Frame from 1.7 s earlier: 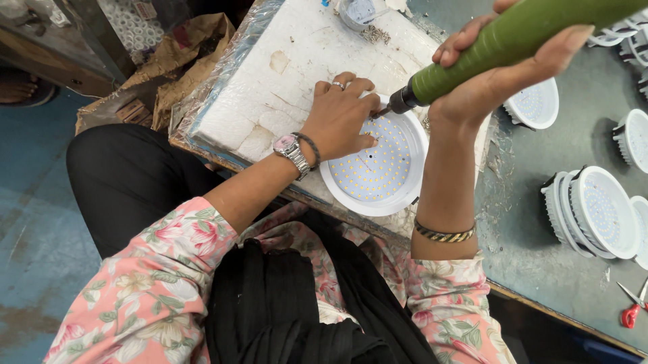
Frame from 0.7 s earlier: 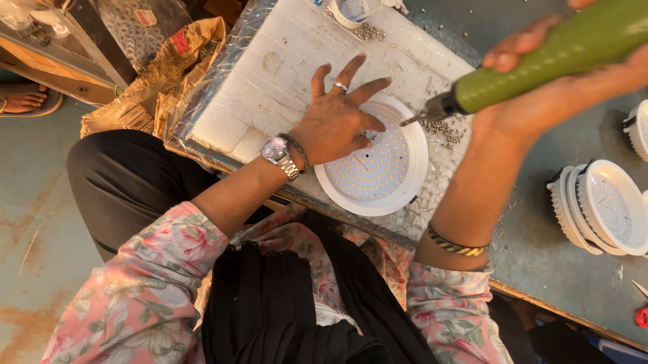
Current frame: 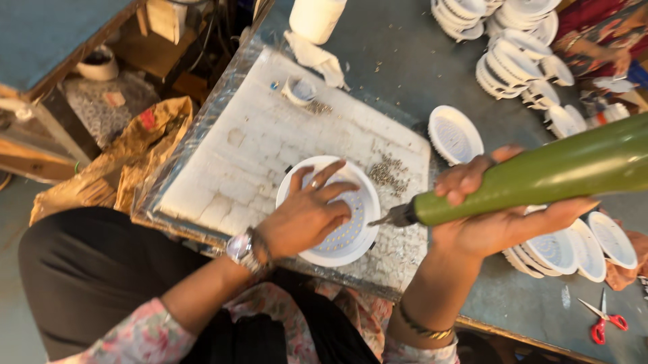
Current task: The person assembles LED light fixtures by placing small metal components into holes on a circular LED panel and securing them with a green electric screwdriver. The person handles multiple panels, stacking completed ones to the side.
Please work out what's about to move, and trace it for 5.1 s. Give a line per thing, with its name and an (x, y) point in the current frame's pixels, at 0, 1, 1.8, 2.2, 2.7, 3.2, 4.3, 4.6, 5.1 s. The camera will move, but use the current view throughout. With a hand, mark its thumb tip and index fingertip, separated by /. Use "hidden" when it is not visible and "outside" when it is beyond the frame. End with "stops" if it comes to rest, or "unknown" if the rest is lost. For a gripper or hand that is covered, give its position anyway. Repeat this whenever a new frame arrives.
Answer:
green electric screwdriver: (526, 178) (449, 199) (425, 212) (429, 208) (460, 162) (482, 105) (518, 137) (477, 111) (456, 91)
left hand: (344, 225)/(339, 221) (341, 244)/(334, 239) (338, 250)/(337, 223) (339, 255)/(336, 226) (322, 184)/(326, 185) (338, 186)/(333, 182) (353, 211)/(344, 206) (345, 199)/(339, 196) (341, 190)/(335, 187)
right hand: (596, 219)/(495, 172) (549, 229)/(460, 168) (491, 249)/(424, 190) (492, 243)/(422, 190) (545, 183)/(473, 137) (513, 132)/(444, 102) (552, 174)/(460, 131) (524, 130)/(446, 83) (493, 103)/(421, 84)

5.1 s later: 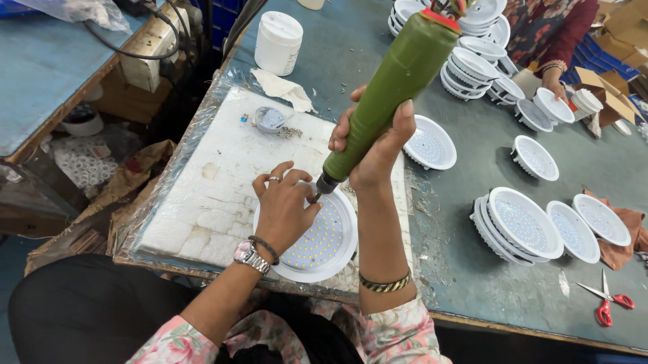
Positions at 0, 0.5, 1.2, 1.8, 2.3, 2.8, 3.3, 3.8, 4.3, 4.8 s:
green electric screwdriver: (387, 98) (392, 109) (396, 117) (402, 122) (395, 121) (393, 122) (399, 120) (406, 121) (409, 122) (404, 125)
left hand: (318, 207)/(311, 205) (321, 214)/(313, 211) (324, 219)/(320, 214) (323, 214)/(323, 212) (328, 216)/(322, 212) stops
right hand: (418, 103)/(358, 98) (425, 113)/(366, 105) (416, 131)/(369, 115) (421, 131)/(374, 114) (415, 131)/(369, 115) (413, 133)/(367, 116) (415, 130)/(372, 115) (423, 131)/(377, 116) stops

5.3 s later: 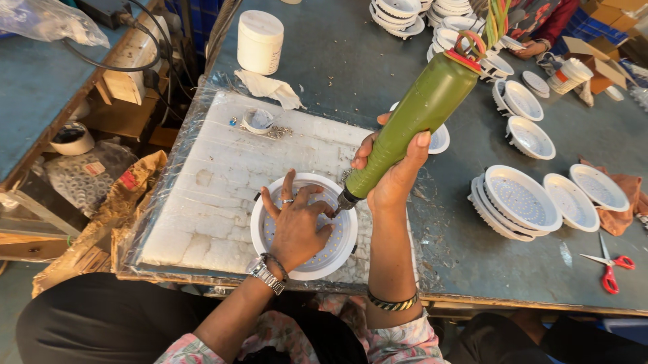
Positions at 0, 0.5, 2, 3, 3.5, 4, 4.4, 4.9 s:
right hand: (432, 137)/(381, 121) (439, 143)/(378, 121) (427, 139)/(378, 123) (441, 145)/(377, 127) (436, 135)/(367, 116) (433, 141)/(370, 124) (439, 146)/(376, 127) (444, 151)/(378, 127)

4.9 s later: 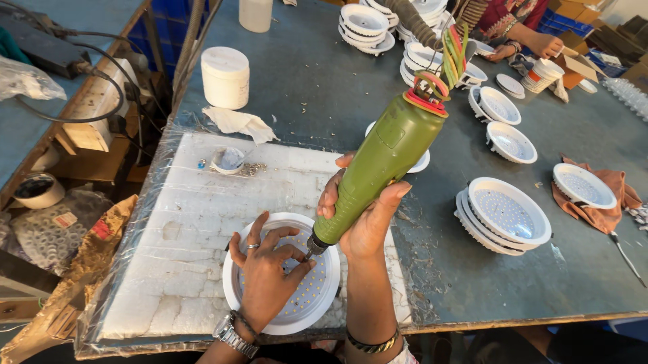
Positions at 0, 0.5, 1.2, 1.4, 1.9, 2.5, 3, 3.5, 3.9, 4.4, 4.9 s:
green electric screwdriver: (374, 170) (398, 182) (401, 183) (389, 183) (375, 184) (368, 174) (373, 183) (370, 186) (371, 189) stops
left hand: (312, 266)/(304, 266) (317, 269)/(305, 268) (317, 269)/(308, 265) (317, 268)/(309, 264) (314, 267)/(306, 262) (310, 272)/(308, 261) (310, 270)/(306, 262) (311, 272)/(306, 265) (307, 276)/(306, 269) (311, 277)/(305, 271) (317, 282)/(303, 276)
right hand: (413, 190)/(343, 164) (430, 209)/(362, 173) (428, 205)/(362, 178) (417, 203)/(356, 176) (399, 201)/(343, 175) (389, 189)/(337, 168) (391, 199)/(339, 175) (390, 208)/(339, 177) (388, 212)/(337, 181) (391, 207)/(337, 181) (391, 213)/(335, 186)

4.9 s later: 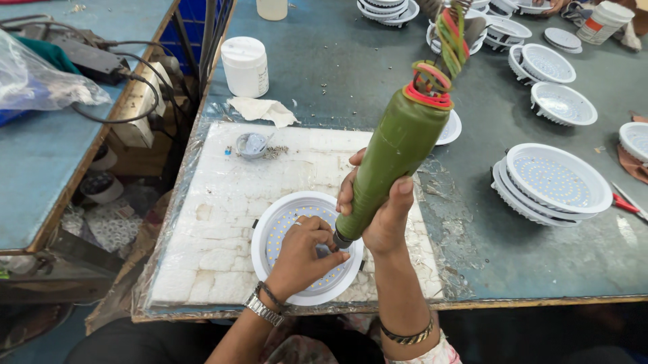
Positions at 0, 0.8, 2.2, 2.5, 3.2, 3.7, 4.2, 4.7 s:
green electric screwdriver: (391, 164) (403, 154) (425, 136) (415, 136) (403, 145) (399, 152) (405, 145) (382, 160)
left hand: (346, 258)/(332, 253) (350, 259)/(333, 251) (353, 257)/(348, 238) (353, 254)/(352, 235) (349, 245)/(347, 224) (349, 247)/(349, 222) (348, 243)/(347, 212) (279, 258)/(277, 241)
right hand: (413, 184)/(357, 161) (430, 174)/(372, 152) (460, 159)/(391, 144) (454, 159)/(390, 142) (449, 141)/(410, 119) (444, 165)/(379, 147) (436, 158)/(379, 148) (456, 152)/(375, 143)

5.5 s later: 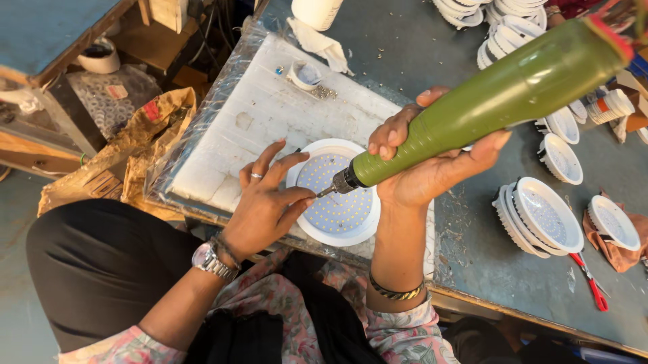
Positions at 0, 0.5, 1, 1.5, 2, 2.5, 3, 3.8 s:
green electric screwdriver: (476, 111) (464, 112) (438, 112) (409, 141) (403, 140) (380, 123) (369, 125) (411, 127)
left hand: (310, 207)/(308, 203) (311, 217)/(304, 208) (314, 211)/(301, 205) (313, 211)/(302, 206) (315, 209)/(302, 205) (321, 224)/(298, 187) (320, 228)/(297, 176) (297, 206)/(298, 196)
right hand: (516, 141)/(422, 110) (505, 146)/(405, 117) (496, 145)/(396, 113) (505, 159)/(422, 110) (499, 152)/(416, 101) (451, 125)/(378, 95) (417, 142)/(341, 115) (503, 140)/(418, 99)

